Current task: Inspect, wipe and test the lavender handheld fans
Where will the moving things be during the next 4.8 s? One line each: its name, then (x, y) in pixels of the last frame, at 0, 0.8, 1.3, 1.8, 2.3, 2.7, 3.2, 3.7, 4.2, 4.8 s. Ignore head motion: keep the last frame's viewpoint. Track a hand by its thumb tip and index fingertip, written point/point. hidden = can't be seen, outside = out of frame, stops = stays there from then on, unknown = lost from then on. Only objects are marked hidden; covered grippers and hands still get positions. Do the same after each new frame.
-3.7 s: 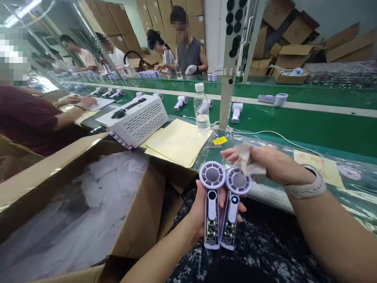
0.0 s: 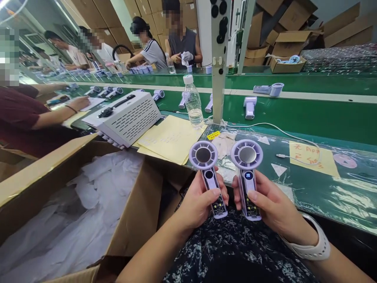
lavender handheld fan: (209, 176) (206, 174) (208, 178) (209, 176) (209, 178) (216, 190) (218, 186) (221, 187) (219, 185) (216, 186)
lavender handheld fan: (249, 176) (246, 175) (244, 180) (243, 179) (242, 178) (231, 185) (229, 163) (231, 163) (224, 160) (222, 160)
left hand: (223, 191)/(219, 173) (216, 180)/(214, 169) (217, 187)/(214, 175) (219, 185)/(216, 174) (210, 178)/(220, 182) (197, 175)/(223, 190) (212, 186)/(232, 188) (213, 185)/(229, 188) (214, 186)/(231, 187) (209, 190)/(225, 188)
right hand: (246, 189)/(237, 177) (244, 179)/(235, 182) (242, 184)/(232, 183) (242, 185)/(233, 182) (242, 181)/(232, 180) (235, 183)/(235, 180) (221, 195)/(230, 196) (224, 192)/(231, 197) (221, 198)/(230, 198) (224, 193)/(231, 202)

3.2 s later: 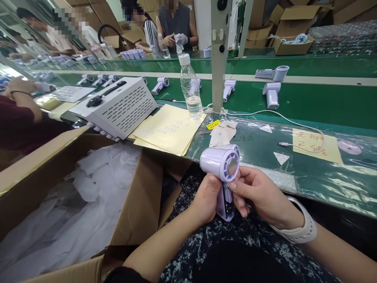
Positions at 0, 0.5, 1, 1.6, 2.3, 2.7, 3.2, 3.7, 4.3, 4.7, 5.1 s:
lavender handheld fan: (220, 177) (222, 177) (221, 176) (217, 177) (220, 175) (218, 174) (216, 178) (213, 177) (205, 173) (212, 164) (222, 171)
lavender handheld fan: (231, 153) (234, 152) (225, 149) (223, 150) (214, 149) (221, 148) (231, 166) (230, 175) (221, 167) (244, 169) (255, 174)
left hand: (214, 177)/(234, 179) (215, 176)/(231, 179) (216, 177)/(233, 177) (211, 181)/(227, 178) (229, 190)/(227, 180) (216, 180)/(230, 179) (200, 166)/(224, 175) (194, 161)/(221, 176) (193, 163)/(214, 163) (212, 156)/(221, 155) (217, 167)/(227, 151)
right hand: (224, 186)/(232, 186) (227, 183)/(233, 187) (223, 189)/(232, 188) (228, 184)/(234, 192) (224, 187)/(232, 191) (227, 180)/(235, 188) (236, 179)/(241, 189) (239, 174)/(235, 172) (304, 123)/(303, 123) (246, 175)/(238, 162) (261, 172)/(247, 159)

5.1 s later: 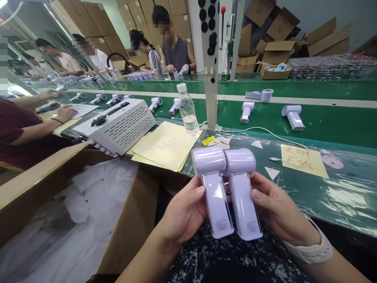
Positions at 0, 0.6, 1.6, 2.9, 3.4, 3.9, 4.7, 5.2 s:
lavender handheld fan: (213, 189) (205, 185) (219, 186) hidden (142, 186) (171, 163) (223, 200) (227, 210)
lavender handheld fan: (243, 190) (245, 187) (247, 187) hidden hidden (299, 169) (262, 199) (264, 207)
left hand: (208, 185)/(217, 169) (203, 181)/(215, 186) (218, 186)/(216, 177) unknown
right hand: (247, 189)/(236, 176) (249, 173)/(234, 183) (244, 173)/(238, 167) unknown

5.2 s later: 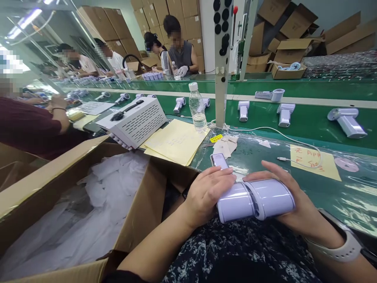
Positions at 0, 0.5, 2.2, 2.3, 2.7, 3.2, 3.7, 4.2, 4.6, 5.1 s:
lavender handheld fan: (233, 198) (268, 159) hidden (181, 194) (201, 187) (215, 185) (228, 194) (229, 196) (234, 202) (229, 195)
lavender handheld fan: (270, 198) (299, 216) hidden hidden hidden hidden hidden hidden hidden hidden
white wiping cloth: (226, 145) (226, 145) (226, 145) (226, 145) (225, 143) (221, 170) (235, 184) (237, 190) (239, 188) (238, 157)
lavender handheld fan: (347, 121) (347, 121) (275, 118) (269, 127) (270, 139) stops
lavender handheld fan: (286, 113) (286, 113) (264, 125) (256, 135) (256, 138) (256, 142) stops
left hand: (229, 193)/(236, 182) (267, 178)/(249, 146) unknown
right hand: (257, 200)/(260, 163) (313, 249)/(278, 192) (270, 136)/(276, 134) (262, 146)/(270, 142) (232, 139)/(229, 141) (222, 177)/(223, 178) (227, 171)/(214, 168) (231, 190)/(219, 175) (224, 182)/(216, 183) (228, 143)/(224, 149)

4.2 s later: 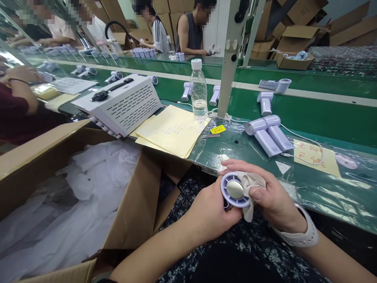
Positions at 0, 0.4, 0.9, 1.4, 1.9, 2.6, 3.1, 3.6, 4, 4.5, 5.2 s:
lavender handheld fan: (234, 193) (238, 199) (233, 192) (222, 182) (222, 179) (240, 180) (236, 184) (229, 187) (232, 181) (237, 187) (245, 177)
white wiping cloth: (252, 191) (251, 187) (248, 151) (233, 139) (226, 140) (229, 144) stops
left hand: (241, 203)/(238, 186) (237, 207)/(234, 190) (233, 199)/(229, 192) (229, 192)/(226, 188) (229, 192)/(225, 193) (235, 184)/(240, 161) (236, 195)/(239, 170) (181, 133)/(185, 125) (191, 129)/(190, 127) (189, 129)/(193, 130) (245, 183)/(236, 186)
right hand: (246, 191)/(228, 172) (236, 181)/(224, 181) (239, 136)/(231, 142) (235, 127)/(230, 122) (226, 136)/(223, 131) (219, 200)/(217, 199) (215, 205)/(214, 189) (219, 193)/(220, 185) (223, 189)/(223, 183) (230, 199)/(226, 189) (226, 195)/(225, 183)

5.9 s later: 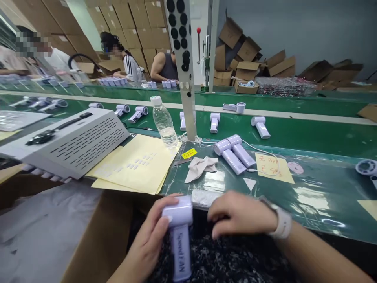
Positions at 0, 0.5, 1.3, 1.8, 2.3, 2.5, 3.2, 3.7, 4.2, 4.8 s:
lavender handheld fan: (180, 232) (149, 251) (139, 246) (159, 244) (175, 243) (181, 242) (181, 244) (178, 230) (180, 232) (183, 230)
lavender handheld fan: (260, 126) (235, 136) (200, 150) (200, 166) stops
lavender handheld fan: (215, 121) (215, 121) (194, 162) (188, 174) stops
translucent white packing bag: hidden hidden hidden hidden hidden hidden (71, 208) (117, 217) (153, 240) (167, 213)
left hand: (165, 213)/(173, 203) (136, 232)/(143, 223) (133, 231)/(131, 204) (140, 274)/(147, 221) (84, 211)/(78, 204) (90, 211)/(87, 203) (96, 210)/(92, 204) (121, 213)/(123, 215) (166, 225)/(169, 229) (169, 233)/(170, 240)

